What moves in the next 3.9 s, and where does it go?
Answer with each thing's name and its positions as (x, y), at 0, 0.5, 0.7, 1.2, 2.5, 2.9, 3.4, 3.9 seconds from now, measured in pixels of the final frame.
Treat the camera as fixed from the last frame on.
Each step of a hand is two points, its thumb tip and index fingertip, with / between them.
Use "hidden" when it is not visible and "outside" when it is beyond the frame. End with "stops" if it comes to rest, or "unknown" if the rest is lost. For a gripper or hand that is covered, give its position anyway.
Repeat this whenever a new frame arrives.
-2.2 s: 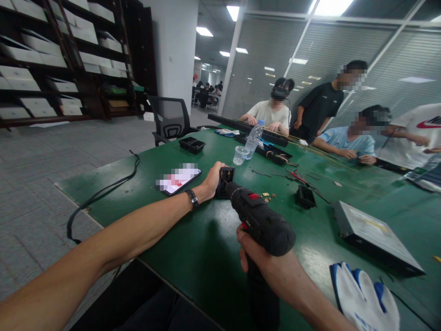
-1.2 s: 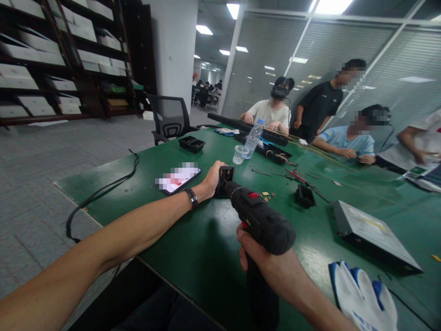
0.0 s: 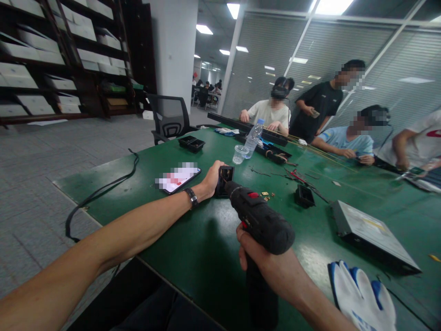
right hand: (236, 232)/(242, 254) (235, 232)/(242, 254) (236, 232)/(241, 249) (236, 232)/(242, 253) (236, 233)/(242, 256) (234, 234)/(241, 250) (234, 232)/(237, 222) (236, 233)/(237, 222)

